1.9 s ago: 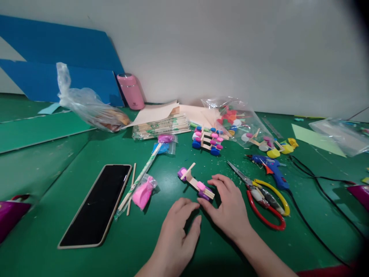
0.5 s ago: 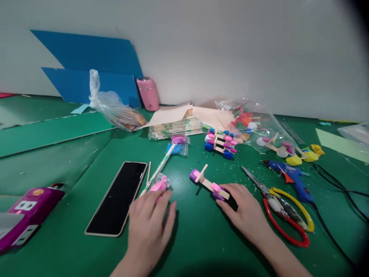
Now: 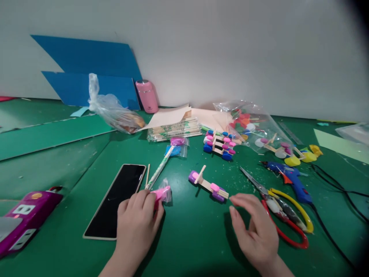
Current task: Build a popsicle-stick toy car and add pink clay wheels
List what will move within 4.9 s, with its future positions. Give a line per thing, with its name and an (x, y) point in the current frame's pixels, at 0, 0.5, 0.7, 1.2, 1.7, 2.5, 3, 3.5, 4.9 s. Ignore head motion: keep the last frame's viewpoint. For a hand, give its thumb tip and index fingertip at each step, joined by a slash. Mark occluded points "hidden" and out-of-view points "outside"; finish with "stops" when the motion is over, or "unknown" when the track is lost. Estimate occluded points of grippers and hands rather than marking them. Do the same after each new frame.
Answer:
small zip bag of pink clay: (161, 195) (200, 210) (205, 211) (210, 216) (208, 221) (207, 226) (207, 224) (205, 223) (195, 220)
left hand: (160, 201)/(158, 201) (189, 220)/(198, 219) (192, 223)/(203, 222) (207, 213)/(209, 208) (203, 214)/(205, 218) (205, 223)/(204, 227) (204, 216)/(207, 227) (207, 219)/(206, 229) (200, 215)/(193, 223)
right hand: (232, 212)/(229, 203) (213, 214)/(207, 204) (219, 213)/(214, 211) (223, 211)/(220, 217) (227, 218)/(224, 220) (218, 241)/(212, 219) (213, 237)/(209, 221) (209, 236)/(214, 233) (238, 223)/(238, 229)

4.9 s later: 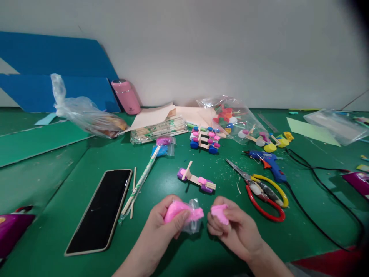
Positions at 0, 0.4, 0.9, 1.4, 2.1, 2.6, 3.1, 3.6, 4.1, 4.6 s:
small zip bag of pink clay: (182, 215) (167, 204) (181, 210) (185, 215) (182, 219) (176, 215) (181, 223) (178, 220) (181, 228) (186, 234)
small piece of pink clay: (220, 213) (218, 197) (210, 209) (223, 225) (220, 235) (220, 232) (222, 241) (213, 231) (217, 223) (216, 222)
left hand: (188, 209)/(182, 219) (170, 196)/(171, 203) (182, 206)/(185, 208) (189, 214)/(191, 208) (189, 221)/(190, 214) (184, 210)/(183, 208) (189, 217)/(188, 217) (189, 213)/(185, 219) (193, 216)/(192, 223) (194, 218)/(196, 223)
right hand: (223, 210)/(223, 216) (219, 198)/(217, 198) (224, 213)/(211, 202) (205, 222)/(197, 216) (202, 245)/(189, 227) (198, 235)/(190, 222) (200, 249)/(186, 228) (195, 229)/(195, 228) (197, 216)/(200, 226) (196, 218)/(202, 232)

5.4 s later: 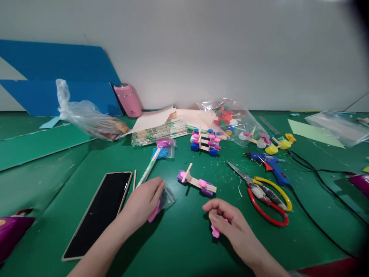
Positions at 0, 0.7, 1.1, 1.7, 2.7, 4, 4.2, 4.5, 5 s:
small zip bag of pink clay: (161, 204) (153, 198) stops
small piece of pink clay: (215, 230) (208, 205) (206, 206) (203, 214) (210, 226) (219, 209) (227, 195) (219, 198) (214, 203)
left hand: (165, 183)/(161, 196) (206, 200)/(202, 215) (202, 200)/(207, 207) (206, 208)/(208, 220) (210, 217)/(208, 227) (210, 227)/(203, 246) (209, 219)/(216, 229) (203, 200)/(207, 204) (196, 197)/(197, 212)
right hand: (208, 213)/(203, 213) (210, 212)/(209, 185) (210, 214)/(206, 200) (201, 224)/(199, 203) (206, 230)/(205, 219) (221, 209)/(218, 211) (227, 198)/(225, 190) (218, 200)/(218, 194) (211, 206)/(212, 199)

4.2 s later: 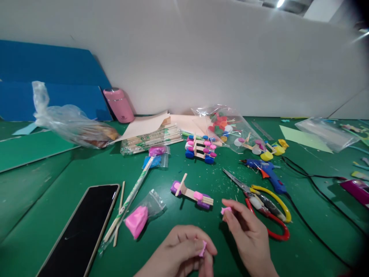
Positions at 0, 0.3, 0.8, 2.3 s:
small piece of pink clay: (226, 211) (217, 214) (211, 220) (188, 231)
left hand: (207, 243)/(215, 254) (199, 219)/(205, 223) (192, 214)/(193, 233) (166, 223)/(173, 214)
right hand: (226, 213)/(223, 205) (216, 217)/(216, 210) (208, 225)/(209, 216) (187, 236)/(185, 228)

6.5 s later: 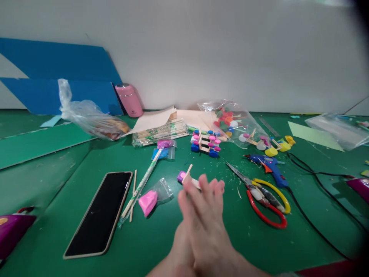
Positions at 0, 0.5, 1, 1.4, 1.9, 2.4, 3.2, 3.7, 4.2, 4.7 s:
small piece of pink clay: hidden hidden (198, 218) (202, 218) (201, 219) (199, 221) (203, 220) (202, 221) (232, 206) (218, 209)
left hand: (192, 190)/(209, 174) (202, 199)/(207, 180) (195, 196)/(205, 186) (205, 216)/(208, 213) (205, 218)/(210, 224) (206, 220)/(211, 229) (203, 217)/(212, 228) (210, 220)/(214, 227) (179, 224)/(205, 229) (195, 213)/(196, 239)
right hand: (173, 241)/(180, 197) (176, 240)/(190, 178) (196, 226)/(195, 209) (203, 221)/(198, 212) (202, 222)/(196, 213) (201, 228)/(193, 214) (201, 226)/(195, 215) (201, 232)/(195, 213) (228, 212)/(223, 202) (214, 218)/(212, 205)

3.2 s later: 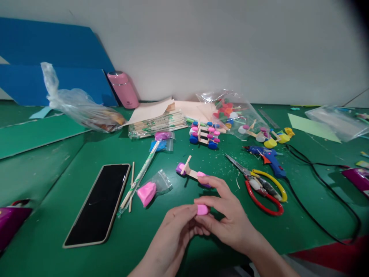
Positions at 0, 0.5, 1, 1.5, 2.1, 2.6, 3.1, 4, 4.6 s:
small piece of pink clay: (202, 209) (201, 210) (231, 195) (217, 199) (201, 206) (208, 220) (206, 210) stops
left hand: (201, 206)/(210, 216) (209, 209)/(212, 216) (177, 214)/(204, 217) (194, 203)/(194, 228) (210, 210)/(212, 215) (208, 223)/(217, 224) (213, 212)/(217, 224) (205, 204)/(212, 213) (204, 202)/(210, 207)
right hand: (200, 215)/(194, 205) (199, 220)/(194, 203) (227, 201)/(222, 191) (213, 207)/(211, 194) (211, 219)/(203, 195) (209, 222)/(202, 204) (205, 220)/(199, 204) (205, 217)/(199, 206) (206, 221)/(200, 202)

